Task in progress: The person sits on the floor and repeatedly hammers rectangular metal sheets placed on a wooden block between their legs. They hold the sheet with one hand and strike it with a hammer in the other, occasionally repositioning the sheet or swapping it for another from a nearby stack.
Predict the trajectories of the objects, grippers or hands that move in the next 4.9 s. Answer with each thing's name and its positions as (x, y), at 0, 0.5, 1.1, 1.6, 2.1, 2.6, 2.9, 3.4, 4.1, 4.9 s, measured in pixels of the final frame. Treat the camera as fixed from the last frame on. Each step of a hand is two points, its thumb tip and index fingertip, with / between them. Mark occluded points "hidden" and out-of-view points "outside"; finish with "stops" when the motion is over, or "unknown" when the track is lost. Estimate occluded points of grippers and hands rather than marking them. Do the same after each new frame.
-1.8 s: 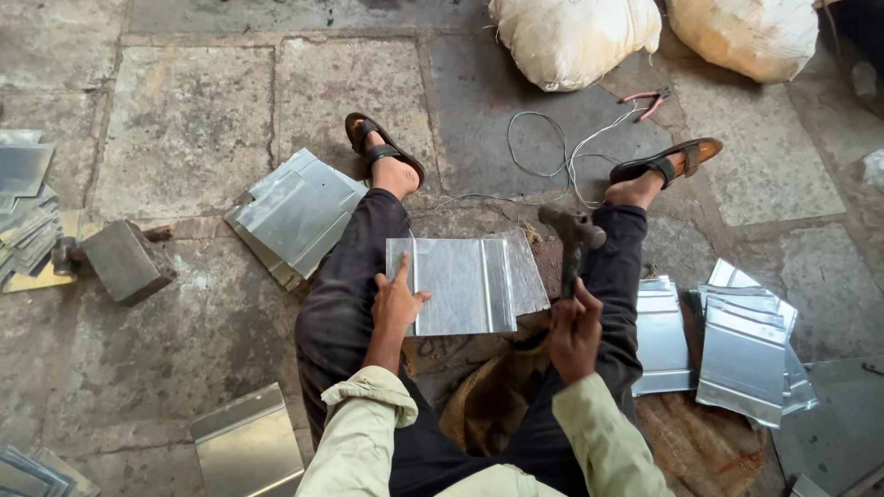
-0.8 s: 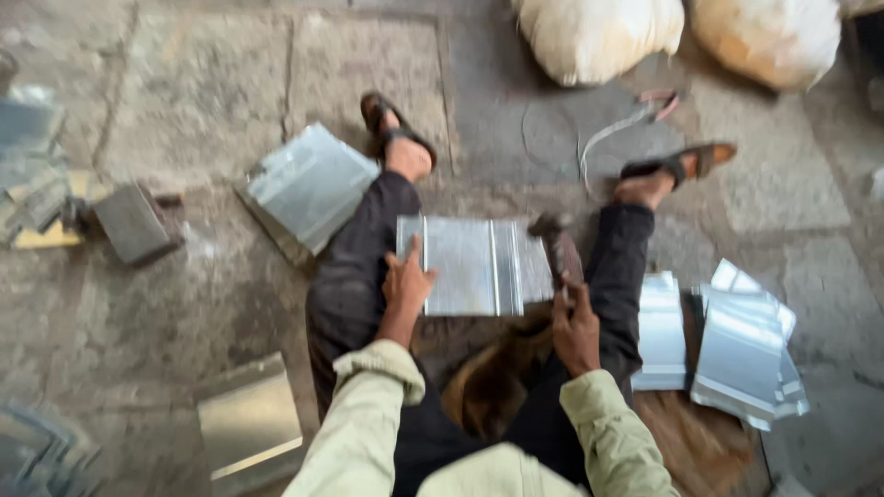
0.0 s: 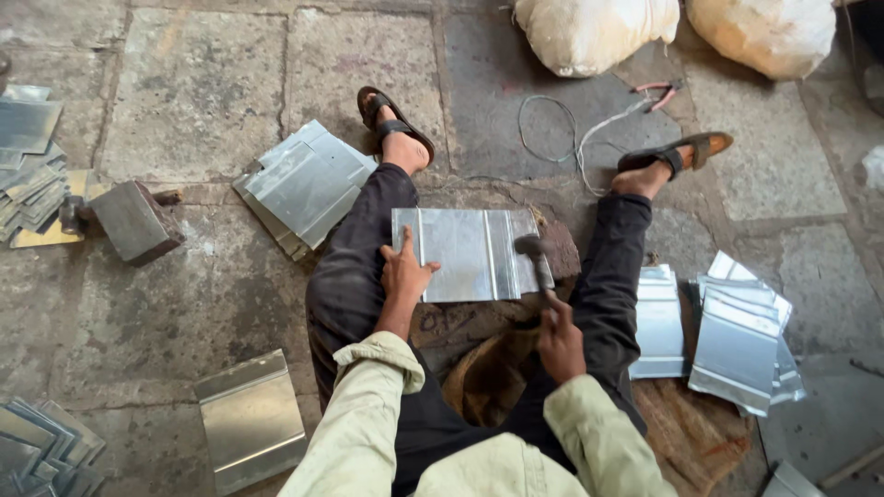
ball-peen hammer: (539, 265) (535, 262) (534, 270) (539, 283) (548, 288) (531, 282) (531, 281) (533, 287) (529, 276) (534, 279)
grooved metal sheet: (456, 255) (446, 254) (443, 244) (446, 250) (386, 231) (200, 442) (211, 422) (234, 423) stops
grooved metal sheet: (311, 182) (311, 182) (311, 182) (311, 182) (311, 182) (311, 182) (311, 182) (313, 161) (320, 211) (402, 236)
left hand: (437, 268)/(403, 228) (429, 259)/(395, 226) (423, 254)/(387, 224) (423, 257)/(387, 230) (355, 247)/(290, 245) (215, 471)/outside (287, 336)/(256, 351) (313, 241)/(296, 255) (311, 294)/(292, 295) (218, 287)/(214, 267)
right hand: (544, 312)/(550, 292) (549, 308)/(553, 287) (546, 319)/(549, 295) (552, 325)/(555, 306) (548, 323)/(559, 309) (537, 323)/(545, 304) (535, 322)/(543, 303) (539, 329)/(545, 310) (536, 315)/(543, 299) (544, 322)/(536, 328)

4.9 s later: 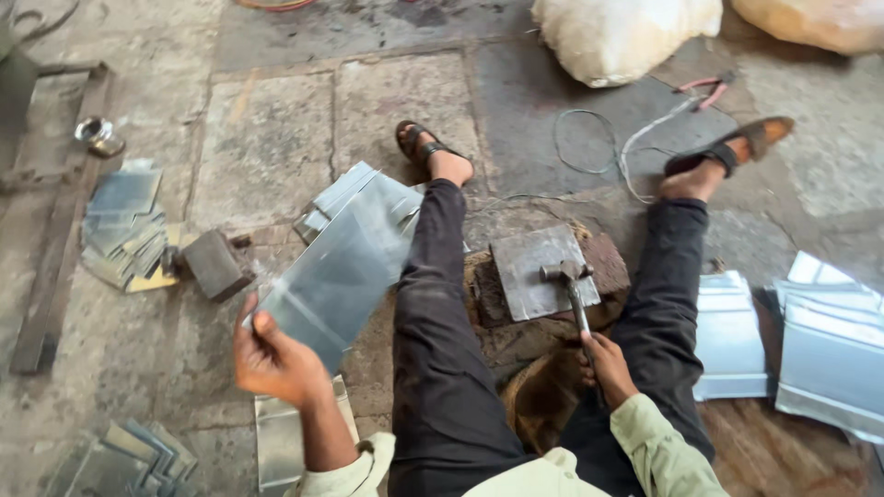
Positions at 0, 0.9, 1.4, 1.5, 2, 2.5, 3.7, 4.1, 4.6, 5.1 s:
ball-peen hammer: (572, 291) (599, 285) (576, 301) (577, 299) (585, 298) (653, 289) (780, 344) (602, 257) (581, 279) outside
grooved metal sheet: (338, 269) (518, 286) (491, 264) (491, 266) (485, 258) (480, 248) (498, 260) (499, 266) (497, 266) (493, 261)
left hand: (258, 317)/(256, 301) (458, 282)/(451, 273) (445, 253)/(433, 239) (445, 256)/(435, 247) (443, 252)/(438, 251) (443, 250)/(433, 236) (443, 261)/(433, 246) (443, 261)/(435, 246) (444, 266)/(434, 251) (445, 265)/(436, 253)
right hand: (586, 335)/(579, 342) (591, 337)/(593, 332) (580, 344)/(587, 341) (583, 337)/(585, 344) (591, 341)/(590, 359) (636, 343)/(621, 339) (699, 357)/(667, 345) (615, 315)/(608, 327) (604, 324)/(608, 338) (727, 315)/(699, 303)

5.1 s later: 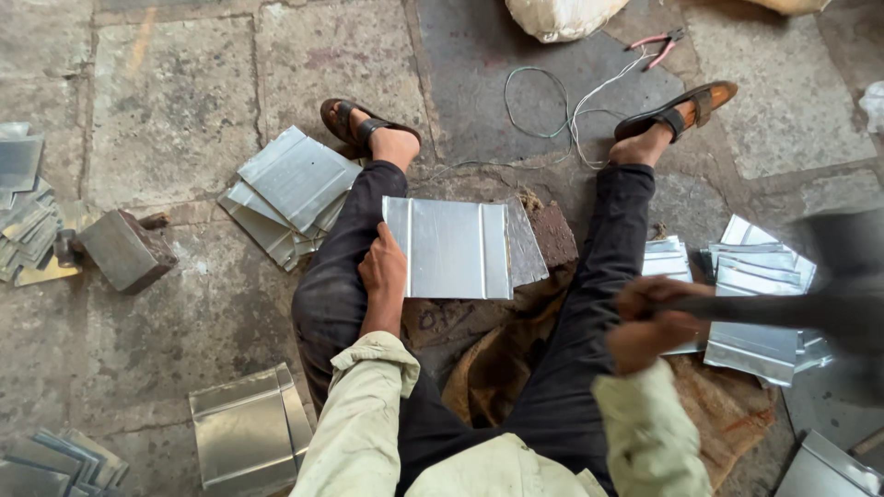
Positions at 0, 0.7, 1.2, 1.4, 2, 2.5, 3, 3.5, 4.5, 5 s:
ball-peen hammer: (808, 306) (725, 285) (608, 183) (531, 230) (540, 205) (535, 238) (591, 236) (792, 290) (543, 240) (553, 259)
right hand: (670, 294)/(645, 281) (632, 285)/(603, 282) (593, 260)/(575, 276) (546, 263)/(550, 276) (557, 242)/(555, 258) (559, 273)/(558, 291) (571, 295)/(570, 300) (671, 329)/(639, 320) (563, 299)/(560, 316) (557, 309)/(557, 318)

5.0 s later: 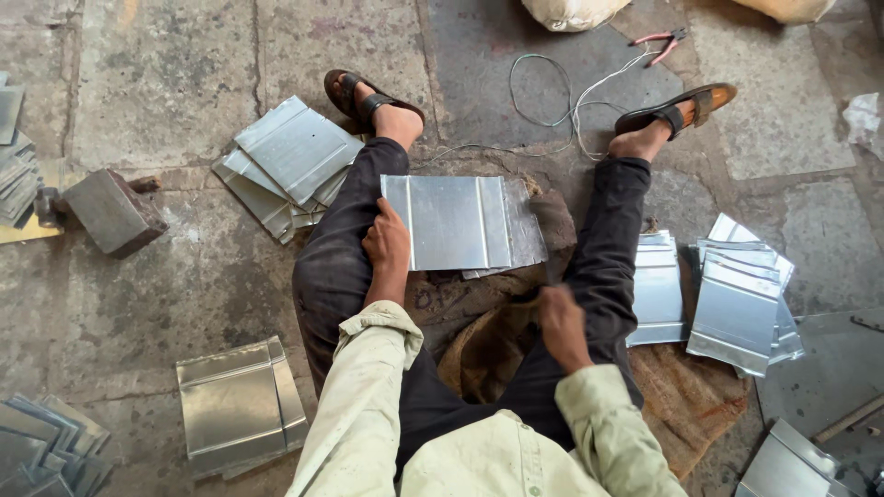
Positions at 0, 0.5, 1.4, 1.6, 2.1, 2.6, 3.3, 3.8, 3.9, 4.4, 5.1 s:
ball-peen hammer: (552, 242) (793, 340) (534, 250) (590, 229) (535, 252) (573, 262) (555, 261) (538, 261) (538, 260) (535, 262) (780, 408)
grooved metal sheet: (446, 222) (445, 223) (441, 215) (442, 217) (440, 213) (457, 222) (466, 230) (468, 222) (469, 223) (454, 244) (443, 232)
left hand: (390, 216)/(378, 202) (391, 217)/(377, 202) (388, 217)/(373, 201) (385, 214)/(370, 196) (389, 217)/(373, 196) (420, 254)/(403, 225) (432, 237)/(421, 229) (429, 225)/(409, 212) (435, 213)/(406, 183) (424, 230)/(394, 222) (410, 222)/(377, 216)
right hand: (554, 291)/(552, 300) (666, 335)/(647, 313) (557, 301)/(556, 312) (598, 297)/(580, 314) (550, 310)/(549, 321) (577, 310)/(559, 325) (562, 314)/(551, 328) (550, 311)/(544, 325) (551, 314)/(547, 318) (545, 304)/(537, 316) (666, 346)/(640, 339)

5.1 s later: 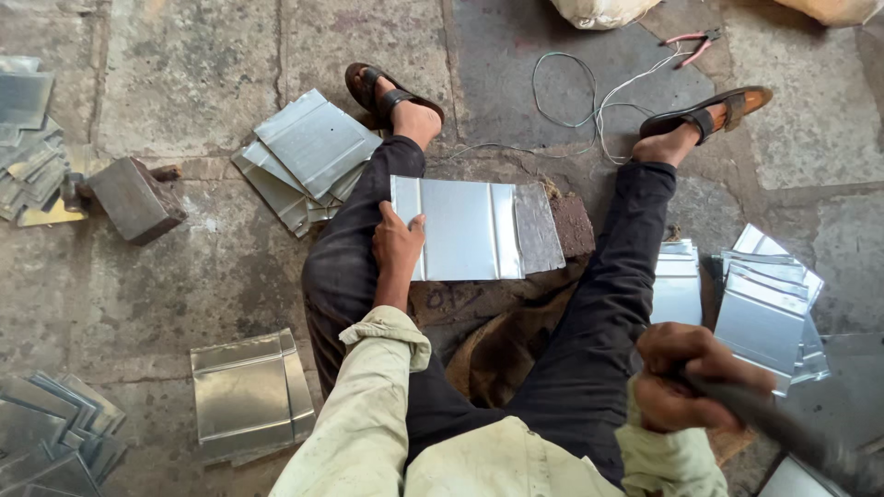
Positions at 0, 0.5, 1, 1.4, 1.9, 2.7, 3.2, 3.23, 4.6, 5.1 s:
ball-peen hammer: (794, 431) (615, 224) (543, 244) (836, 390) (725, 192) (844, 329) (653, 169) (670, 159) (737, 267) (673, 166)
grooved metal sheet: (456, 229) (455, 232) (462, 236) (456, 243) (460, 245) stops
left hand: (422, 217)/(391, 210) (425, 220)/(395, 216) (425, 227)/(395, 216) (418, 232)/(391, 221) (423, 236)/(387, 213) (433, 236)/(388, 209) (428, 236)/(386, 212) (428, 237)/(385, 212) (440, 260)/(413, 217) (439, 253)/(421, 219)
right hand: (677, 358)/(650, 349) (603, 303)/(597, 309) (554, 293)/(552, 305) (685, 341)/(659, 314) (672, 292)/(630, 287) (735, 325)/(690, 284) (638, 256)/(607, 271) (651, 259)/(616, 269) (672, 305)/(640, 294) (659, 260)/(624, 277)

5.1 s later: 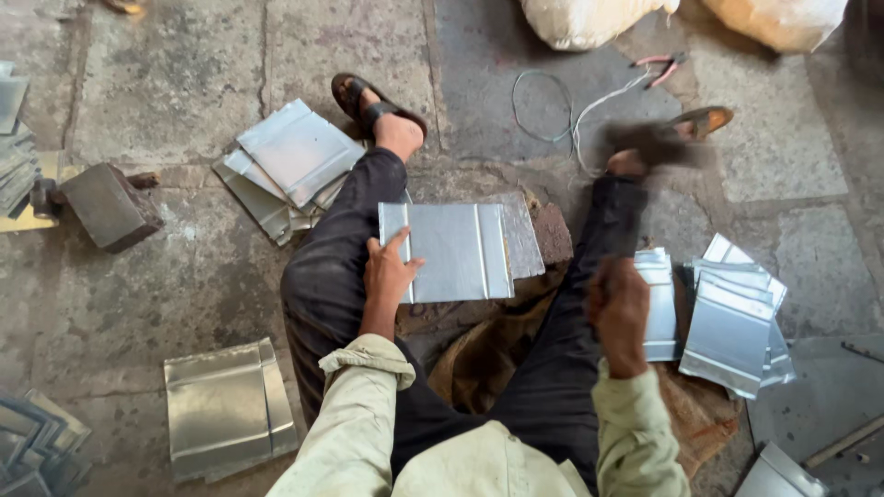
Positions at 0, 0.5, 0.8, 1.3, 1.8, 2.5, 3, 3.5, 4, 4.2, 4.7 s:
ball-peen hammer: (644, 173) (551, 209) (783, 263) (651, 193) (545, 239) (570, 232) (522, 265) (719, 339) (704, 234) (697, 337) (592, 238)
left hand: (423, 259)/(404, 225) (419, 259)/(405, 225) (421, 257)/(405, 224) (421, 259)/(405, 226) (423, 261)/(403, 223) (421, 257)/(400, 221) (418, 256)/(396, 223) (419, 256)/(396, 222) (418, 252)/(395, 219) (418, 256)/(393, 224) (412, 254)/(382, 218)
right hand: (633, 261)/(602, 278) (560, 259)/(545, 280) (680, 319)/(649, 303) (631, 281)/(604, 296) (553, 292)/(547, 304) (569, 295)/(561, 317) (544, 311)/(541, 314) (633, 343)/(610, 334) (665, 333)/(636, 326) (621, 347)/(604, 334) (596, 317)/(570, 327)

